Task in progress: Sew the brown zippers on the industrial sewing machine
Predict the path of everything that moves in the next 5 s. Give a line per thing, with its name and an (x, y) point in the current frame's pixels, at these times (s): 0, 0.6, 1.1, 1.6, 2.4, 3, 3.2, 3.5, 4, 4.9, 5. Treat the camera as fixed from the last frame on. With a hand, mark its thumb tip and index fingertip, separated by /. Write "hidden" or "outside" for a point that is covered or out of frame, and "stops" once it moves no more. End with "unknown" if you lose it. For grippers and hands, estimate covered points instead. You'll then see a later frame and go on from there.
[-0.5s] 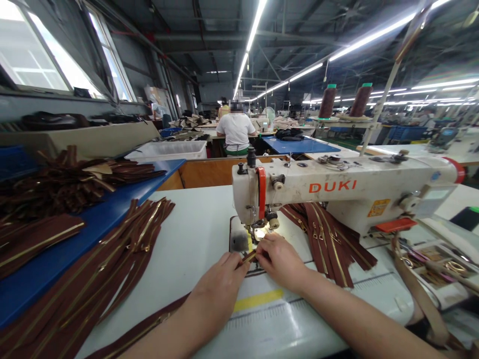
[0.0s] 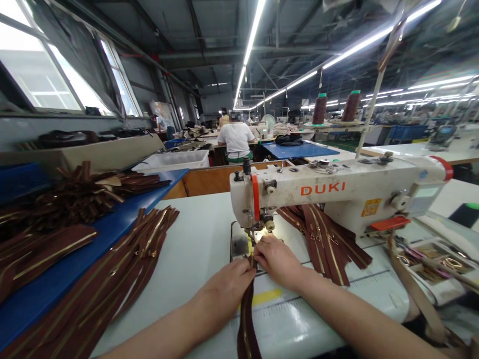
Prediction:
brown zipper with gold teeth: (246, 314) (246, 305) (253, 310) (255, 311) (260, 295) (260, 296) (260, 295) (260, 297) (262, 302) (261, 293) (261, 293)
left hand: (245, 282)/(259, 281) (237, 283)/(258, 272) (247, 274)/(257, 266) (243, 277)/(257, 262) (249, 260)/(260, 252) (249, 259)/(259, 251) (251, 260)/(259, 252) (249, 261)/(259, 254) (251, 259)/(259, 256) (268, 336)/(277, 312) (269, 334)/(277, 311)
right hand: (256, 256)/(255, 260) (257, 252)/(255, 255) (260, 274)/(255, 274) (261, 279)/(261, 278) (261, 262)/(262, 264) (260, 261)/(260, 263) (261, 261)/(260, 262) (261, 261)/(261, 264) (262, 261)/(261, 264) (275, 295)/(265, 300) (275, 297)/(265, 302)

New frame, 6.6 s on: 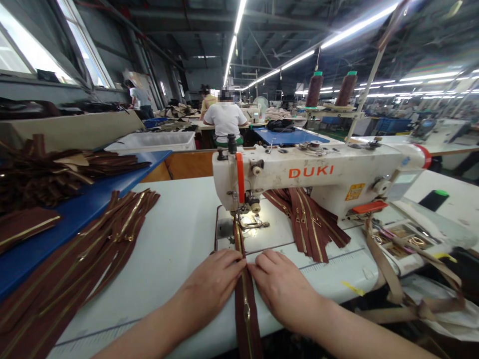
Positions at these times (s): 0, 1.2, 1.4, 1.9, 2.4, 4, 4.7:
brown zipper with gold teeth: (245, 294) (246, 294) (245, 293) (245, 284) (242, 274) (62, 193) hidden
left hand: (238, 272)/(250, 269) (237, 272)/(250, 265) (238, 275)/(249, 268) (239, 260)/(247, 254) (237, 247)/(243, 237) (85, 206)/(86, 212) (170, 260)/(175, 242)
right hand: (257, 283)/(251, 277) (255, 279)/(249, 275) (255, 278)/(250, 277) (254, 264)/(252, 265) (249, 240)/(245, 240) (253, 247)/(243, 250) (301, 227)/(300, 216)

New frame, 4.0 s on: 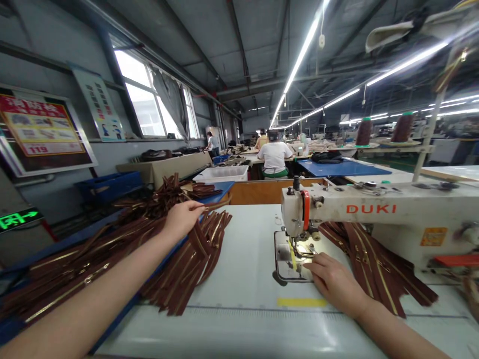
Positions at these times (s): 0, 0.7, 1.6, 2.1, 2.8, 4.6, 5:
brown zipper with gold teeth: hidden (365, 255) (368, 272) (328, 285) (329, 290) (340, 333) (375, 357)
left hand: (214, 215)/(211, 219) (247, 265)/(247, 251) (314, 295)/(317, 293) (340, 286)/(340, 294) (339, 288)/(340, 291) unknown
right hand: (314, 271)/(304, 272) (365, 262)/(362, 250) (365, 276)/(356, 259) (359, 246)/(355, 242) (371, 247)/(362, 233) (346, 357)/outside (371, 335)/(356, 349)

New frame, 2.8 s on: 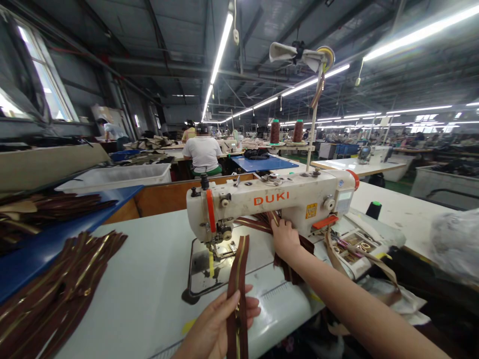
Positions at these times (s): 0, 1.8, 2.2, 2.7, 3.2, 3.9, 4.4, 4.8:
brown zipper with gold teeth: (237, 297) (235, 350) (264, 355) (211, 345) (161, 336) (209, 286) stops
right hand: (279, 234)/(274, 223) outside (259, 335)/(251, 356) unknown

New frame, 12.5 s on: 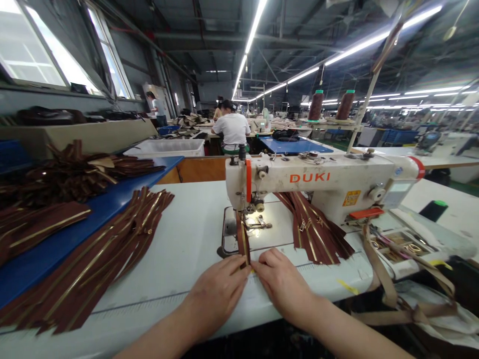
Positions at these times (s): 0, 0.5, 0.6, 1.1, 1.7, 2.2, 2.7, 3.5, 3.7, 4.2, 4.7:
brown zipper with gold teeth: (243, 237) (243, 237) (243, 238) (243, 238) (243, 238) (243, 237) (241, 236) (242, 234) (241, 233) (241, 221) (242, 224)
left hand: (243, 278)/(254, 269) (243, 278)/(253, 267) (243, 277)/(254, 268) (242, 281)/(254, 272) (243, 273)/(256, 268) (241, 275)/(255, 268) (239, 278)/(257, 270) (241, 278)/(255, 269) (242, 272)/(255, 263) (243, 247)/(250, 241) (239, 253)/(245, 241)
right hand: (256, 273)/(252, 273) (257, 269)/(250, 273) (257, 269)/(250, 273) (257, 270)/(250, 272) (260, 275)/(251, 274) (262, 275)/(249, 274) (250, 243)/(247, 243) (248, 249)/(249, 251) (248, 246)/(250, 249) (248, 233)/(249, 237) (250, 241)/(250, 245)

